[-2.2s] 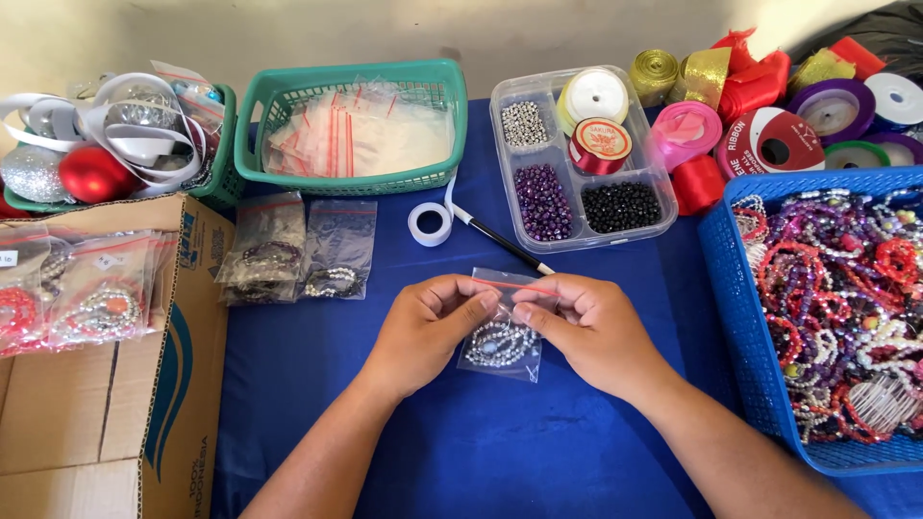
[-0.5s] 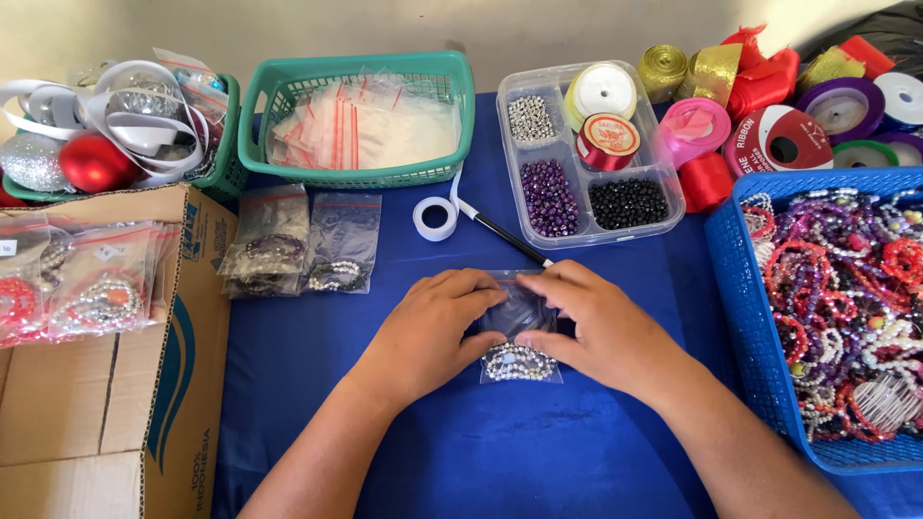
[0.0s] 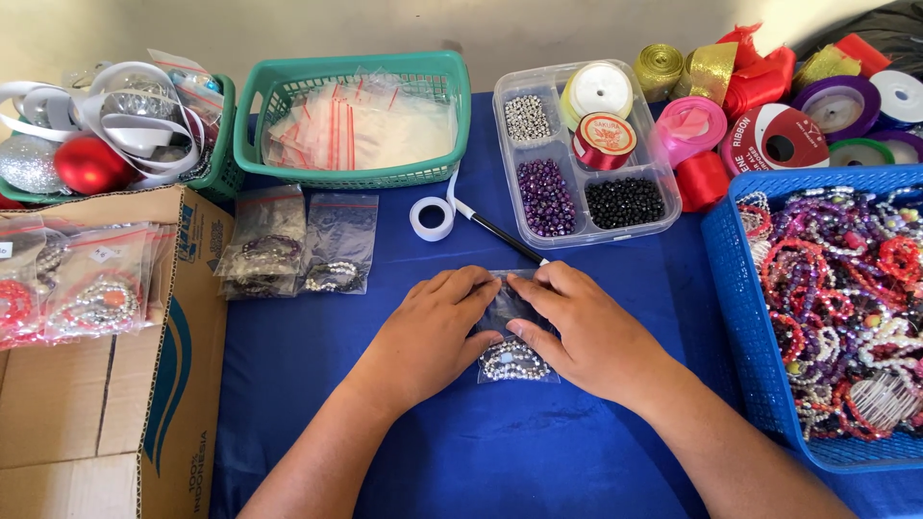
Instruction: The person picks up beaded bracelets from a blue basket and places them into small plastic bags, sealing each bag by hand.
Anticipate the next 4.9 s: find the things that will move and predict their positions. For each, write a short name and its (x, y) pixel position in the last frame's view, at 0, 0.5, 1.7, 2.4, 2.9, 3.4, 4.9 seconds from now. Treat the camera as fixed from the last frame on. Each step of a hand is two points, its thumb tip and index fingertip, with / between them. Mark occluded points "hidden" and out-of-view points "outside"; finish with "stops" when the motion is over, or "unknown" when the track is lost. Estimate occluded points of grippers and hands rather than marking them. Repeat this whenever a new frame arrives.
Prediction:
clear zip bag with silver bead bracelet: (516, 329) (510, 328) (507, 323) (375, 250) (338, 229) (346, 239) (346, 239)
left hand: (497, 341)/(494, 283) (497, 341)/(497, 279) (486, 335)/(471, 269) (347, 232)/(349, 231) (367, 229)/(332, 191) (428, 267)/(405, 225) (605, 417)/(635, 376)
right hand: (513, 331)/(511, 282) (506, 325)/(506, 281) (524, 310)/(534, 291) (527, 294)/(527, 269) (522, 295)/(526, 272) (516, 309)/(519, 287) (845, 312)/(842, 324)

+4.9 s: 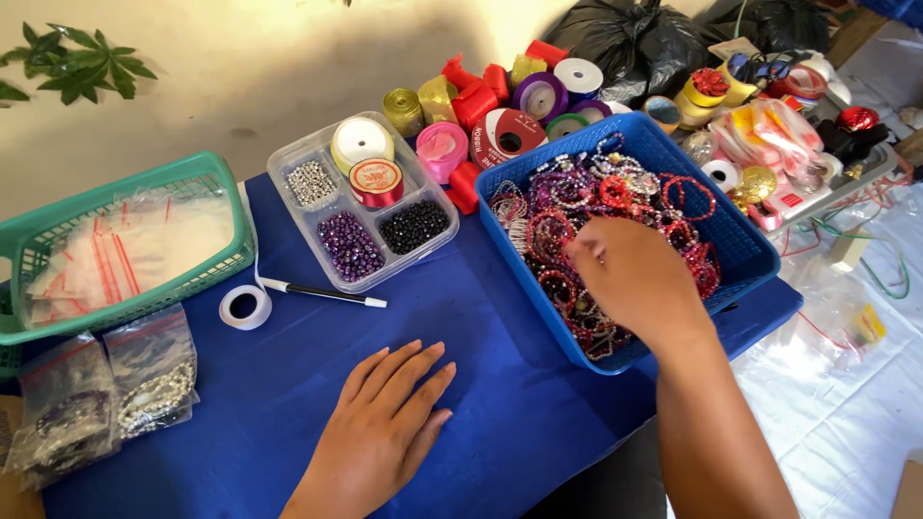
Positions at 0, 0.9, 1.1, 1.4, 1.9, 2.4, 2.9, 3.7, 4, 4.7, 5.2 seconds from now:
purple bead bracelet: hidden hidden (567, 275) (594, 256) (492, 258) (314, 336) (301, 348) (280, 351) (278, 351) (281, 350) (289, 349)
white bead bracelet: hidden hidden hidden hidden (572, 320) (354, 349) (357, 345) (344, 359) (353, 359) (353, 355) (504, 262)
left hand: (445, 417)/(451, 370) (504, 372)/(507, 334) (567, 296)/(569, 247) (606, 271)/(604, 245) (420, 228)/(442, 245) (251, 331)/(282, 345) (253, 341)/(274, 325) (227, 345)/(245, 323) (233, 342)/(248, 322) (266, 346)/(255, 317) (280, 352)/(279, 327)
right hand: (570, 249)/(579, 257) (560, 282)/(588, 272) (570, 268)/(589, 280) (615, 244)/(601, 257) (525, 253)/(532, 259) (359, 316)/(360, 303) (361, 352)/(373, 341) (376, 348)/(385, 337) (365, 319)/(366, 320) (358, 380)/(373, 363) (523, 218)/(525, 225)

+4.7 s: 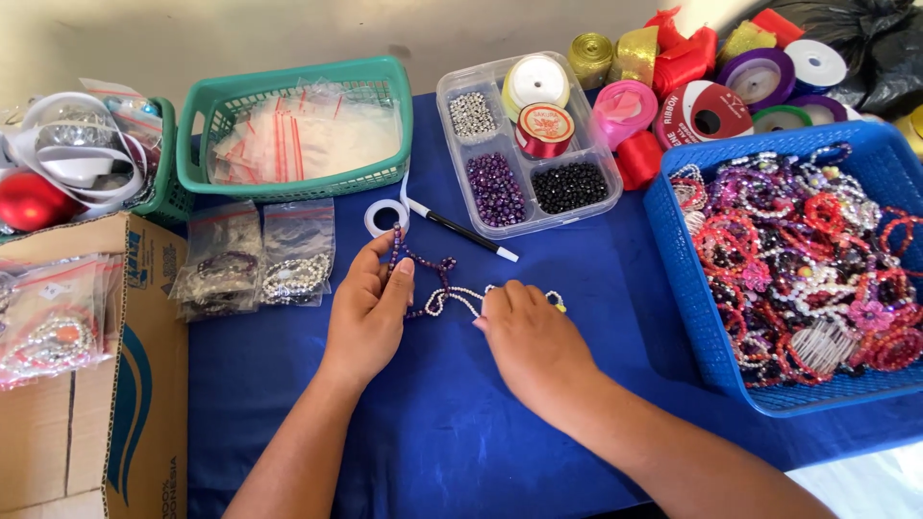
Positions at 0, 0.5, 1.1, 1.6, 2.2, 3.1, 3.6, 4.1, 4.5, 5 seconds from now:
purple bead bracelet: (418, 274) (424, 275) (437, 283) (451, 298) (426, 284) (440, 294) (464, 320) (453, 300) (461, 299) (471, 298)
white bead bracelet: (480, 301) (722, 268) hidden hidden hidden hidden hidden hidden hidden hidden
left hand: (409, 265)/(402, 234) (419, 275)/(422, 251) (434, 282)/(436, 266) (420, 291)/(434, 280) (374, 258)/(378, 232) (408, 280)/(415, 234) (455, 304)/(462, 263) (441, 291)/(444, 247) (456, 298)/(449, 261) (458, 306)/(447, 279)
right hand: (479, 327)/(497, 316) (774, 226)/(772, 234) (643, 253)/(652, 228) (455, 331)/(459, 318) (473, 312)/(468, 304) (462, 314)/(462, 293) (471, 316)/(465, 295) (471, 307)/(455, 289) (475, 308)/(469, 296) (488, 287)/(493, 249)

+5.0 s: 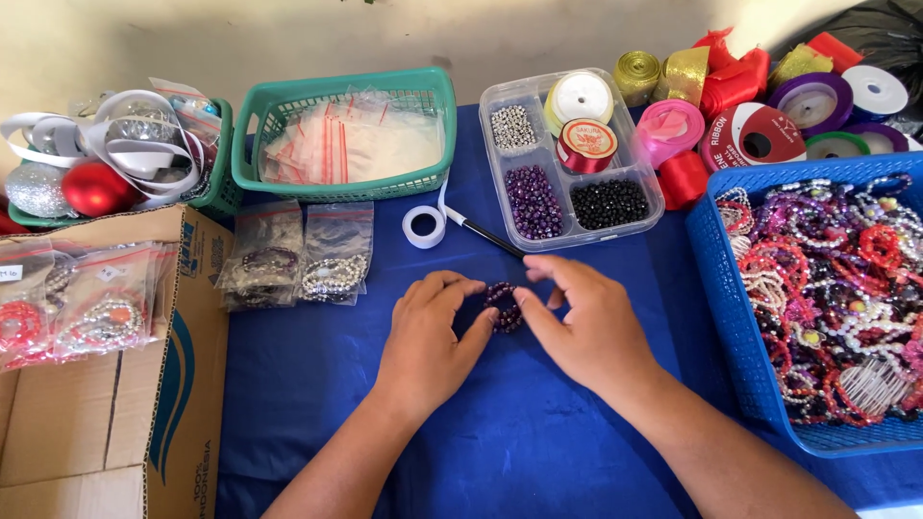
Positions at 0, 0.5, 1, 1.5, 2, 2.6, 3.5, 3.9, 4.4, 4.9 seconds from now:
small clear zip bag: hidden hidden hidden (353, 139) (368, 146) (479, 272) (462, 250) (433, 270) (453, 273) (469, 323)
left hand: (489, 315)/(479, 287) (469, 298)/(464, 282) (376, 248)/(328, 194) (375, 249)/(326, 199) (353, 225)/(299, 181) (467, 281)/(476, 271) (477, 293)/(483, 291) (483, 296)/(483, 294) (492, 320)/(462, 332) (509, 381)/(481, 244)
right hand: (520, 298)/(527, 260) (499, 305)/(502, 273) (376, 147)/(365, 133) (358, 135)/(363, 108) (360, 160)/(355, 148) (489, 298)/(488, 270) (485, 311)/(482, 277) (493, 303)/(488, 278) (520, 277)/(507, 254) (482, 302)/(476, 289)

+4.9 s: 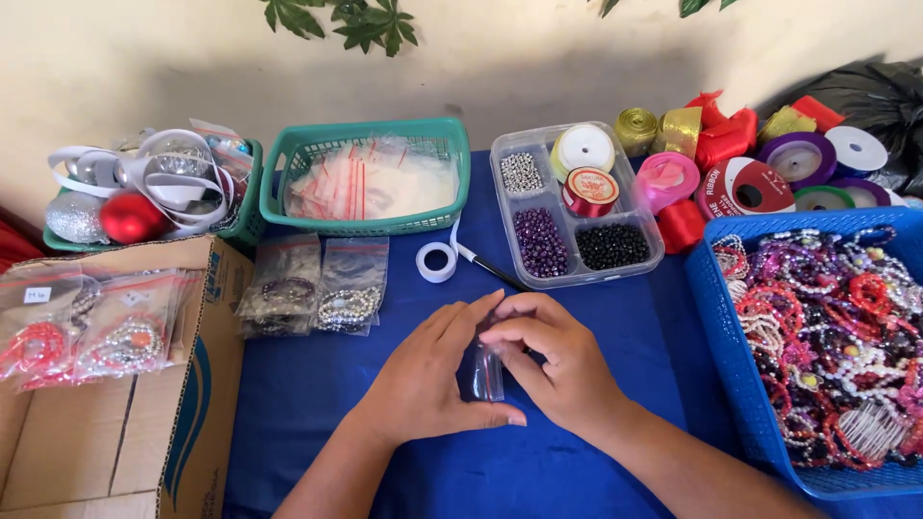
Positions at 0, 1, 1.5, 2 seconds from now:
purple bead bracelet: (514, 350) (514, 347) (480, 360) (463, 369)
small clear zip bag: (482, 368) (461, 363) stops
left hand: (520, 427)/(494, 292) (483, 404)/(463, 318) (485, 413)/(474, 316) (488, 413)/(476, 314)
right hand: (494, 347)/(489, 335) (514, 382)/(511, 316) (499, 386)/(486, 313) (490, 362)/(482, 321)

